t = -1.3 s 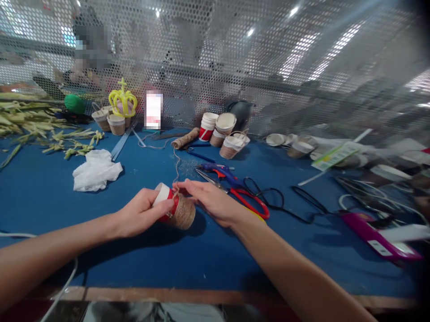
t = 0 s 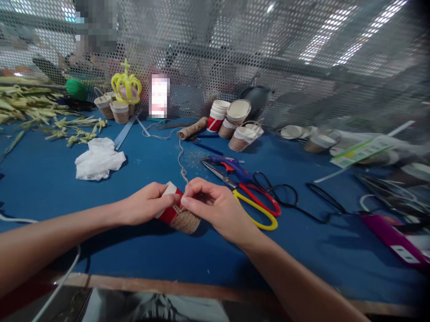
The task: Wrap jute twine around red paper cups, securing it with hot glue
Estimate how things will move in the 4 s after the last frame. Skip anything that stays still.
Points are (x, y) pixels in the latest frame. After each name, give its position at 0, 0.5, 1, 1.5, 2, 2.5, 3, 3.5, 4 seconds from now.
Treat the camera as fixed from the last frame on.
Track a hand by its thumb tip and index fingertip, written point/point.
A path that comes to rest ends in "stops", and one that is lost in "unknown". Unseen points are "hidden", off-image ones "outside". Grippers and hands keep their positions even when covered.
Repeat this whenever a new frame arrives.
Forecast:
red paper cup wrapped in twine: (179, 211) (178, 211) (179, 212) (181, 213) (182, 214) (182, 214) (184, 211) (179, 193) (177, 195)
jute twine strand: (186, 181) (189, 178) (190, 178) (190, 178) (190, 178) (190, 178) (186, 179) (182, 173) (181, 172)
left hand: (181, 197)/(174, 208) (181, 194)/(173, 205) (183, 195)/(175, 207) (182, 198)/(175, 211) (182, 199)/(175, 213) (182, 201)/(175, 215) (179, 200)/(174, 217) (179, 187)/(181, 191) (178, 186)/(178, 192)
right hand: (182, 198)/(187, 204) (187, 195)/(191, 200) (187, 195)/(192, 201) (187, 195)/(191, 199) (187, 194)/(190, 198) (186, 193)/(190, 196) (190, 185)/(187, 192) (177, 204)/(180, 180) (178, 202)/(182, 178)

